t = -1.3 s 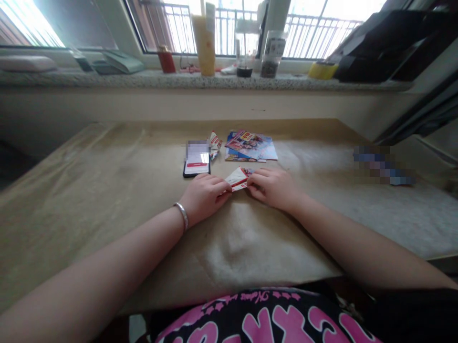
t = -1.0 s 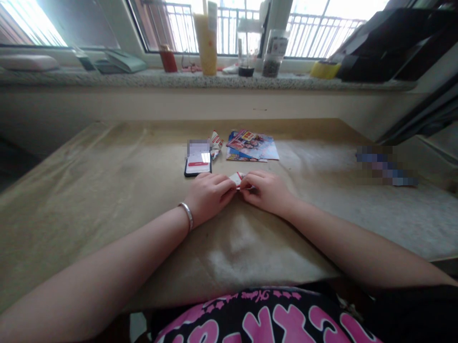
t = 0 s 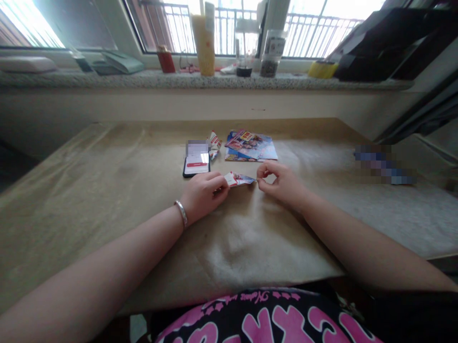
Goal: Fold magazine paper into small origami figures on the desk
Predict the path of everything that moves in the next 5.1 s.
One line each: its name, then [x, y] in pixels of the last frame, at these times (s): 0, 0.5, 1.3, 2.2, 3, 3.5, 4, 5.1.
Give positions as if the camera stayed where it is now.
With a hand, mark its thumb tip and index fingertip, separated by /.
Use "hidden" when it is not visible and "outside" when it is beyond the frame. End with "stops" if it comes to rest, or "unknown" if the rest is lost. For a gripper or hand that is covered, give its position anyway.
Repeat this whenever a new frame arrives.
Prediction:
folded magazine paper sheet: [237, 180] [235, 182] [237, 176] [243, 180] [241, 190] [241, 191] stops
left hand: [228, 188]/[225, 192] [233, 191]/[231, 193] [222, 183]/[219, 186] [213, 180]/[216, 180] [230, 205]/[240, 195] [228, 202]/[239, 196] [227, 199]/[238, 197] [229, 200]/[232, 173]
right hand: [260, 182]/[261, 183] [238, 192]/[239, 193] [256, 179]/[257, 180] [263, 180]/[264, 181] [257, 177]/[251, 180] [253, 184]/[245, 178] [259, 169]/[256, 176] [257, 205]/[245, 177]

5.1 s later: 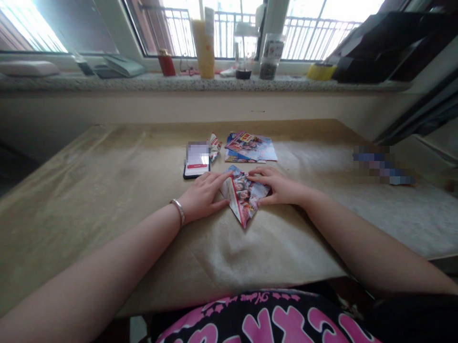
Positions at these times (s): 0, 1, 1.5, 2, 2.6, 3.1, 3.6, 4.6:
folded magazine paper sheet: [243, 193] [239, 186] [237, 184] [236, 186] [235, 180] stops
left hand: [229, 201]/[232, 174] [216, 192]/[218, 194] [211, 192]/[210, 194] [211, 192]/[207, 194] [208, 190]/[205, 192] [225, 207]/[230, 199] [228, 213]/[224, 200] [221, 190]/[229, 189]
right hand: [257, 206]/[245, 179] [258, 192]/[255, 167] [258, 192]/[253, 179] [262, 187]/[260, 188] [264, 186]/[262, 188] [255, 192]/[255, 192] [255, 192]/[255, 192] [255, 184]/[252, 177]

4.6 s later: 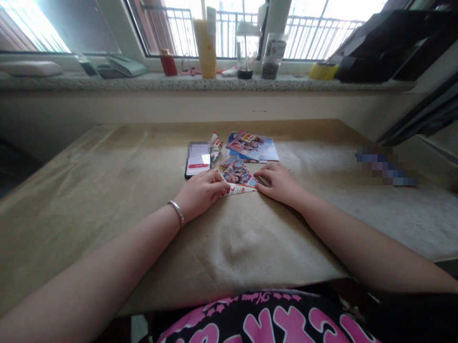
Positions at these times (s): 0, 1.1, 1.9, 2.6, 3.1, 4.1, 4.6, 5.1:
left hand: [222, 189]/[230, 189] [232, 202]/[241, 195] [238, 210]/[246, 195] [232, 203]/[237, 185] [226, 193]/[237, 174] [216, 190]/[221, 189] [217, 192]/[218, 190] [223, 195]/[227, 192]
right hand: [256, 185]/[254, 177] [253, 184]/[253, 177] [250, 182]/[250, 178] [262, 182]/[258, 181] [254, 184]/[250, 182] [256, 193]/[248, 183] [250, 202]/[244, 191] [256, 192]/[254, 195]

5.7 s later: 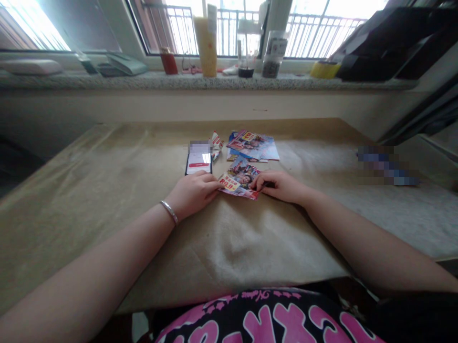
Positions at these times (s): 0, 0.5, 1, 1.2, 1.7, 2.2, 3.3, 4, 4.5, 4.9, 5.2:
left hand: [219, 191]/[223, 189] [225, 199]/[227, 199] [226, 199]/[231, 197] [226, 199]/[234, 198] [227, 208]/[238, 201] [231, 210]/[245, 203] [232, 215]/[245, 199] [232, 213]/[245, 198] [236, 215]/[249, 201] [236, 218]/[249, 200] [238, 219]/[249, 203]
right hand: [260, 189]/[260, 194] [266, 184]/[256, 187] [256, 196]/[252, 197] [259, 189]/[256, 192] [259, 182]/[256, 183] [255, 187]/[257, 187] [253, 178]/[253, 177] [251, 180]/[258, 180] [252, 178]/[254, 170] [257, 177]/[254, 179] [252, 180]/[249, 177]

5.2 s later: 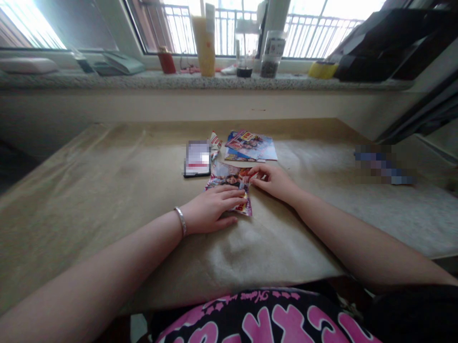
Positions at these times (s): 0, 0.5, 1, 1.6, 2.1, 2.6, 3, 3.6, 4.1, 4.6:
left hand: [237, 220]/[248, 204] [237, 220]/[249, 204] [237, 214]/[244, 208] [238, 211]/[241, 195] [240, 213]/[245, 201] [240, 214]/[241, 199] [238, 224]/[241, 169] [245, 210]/[247, 161] [246, 200]/[243, 154] [243, 211]/[244, 165]
right hand: [251, 181]/[248, 177] [248, 180]/[249, 179] [247, 178]/[250, 174] [249, 175]/[254, 170] [249, 179]/[256, 179] [249, 182]/[245, 183] [248, 185]/[244, 185] [252, 180]/[247, 182] [256, 180]/[244, 176] [254, 193]/[244, 179]

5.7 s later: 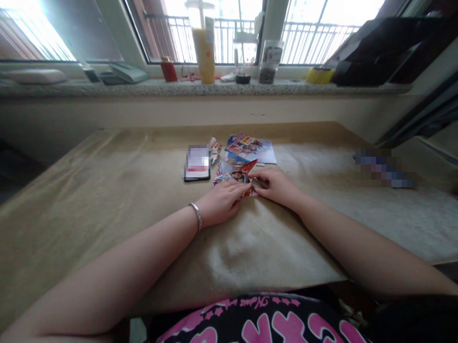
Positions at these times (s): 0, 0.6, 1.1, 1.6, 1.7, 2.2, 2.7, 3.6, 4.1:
folded magazine paper sheet: [238, 177] [238, 178] [238, 178] [239, 177] [238, 177] [236, 188] [236, 184] [237, 184] [238, 179]
left hand: [239, 201]/[252, 188] [240, 204]/[254, 196] [241, 200]/[249, 199] [240, 200]/[238, 170] [240, 197]/[233, 162] [243, 199]/[238, 160] [243, 194]/[239, 159] [245, 193]/[242, 163] [243, 186]/[241, 174]
right hand: [253, 190]/[247, 178] [252, 190]/[246, 183] [251, 186]/[247, 186] [253, 183]/[247, 184] [253, 183]/[247, 183] [250, 189]/[244, 191] [248, 187]/[243, 186] [246, 188]/[241, 180] [252, 180]/[247, 173]

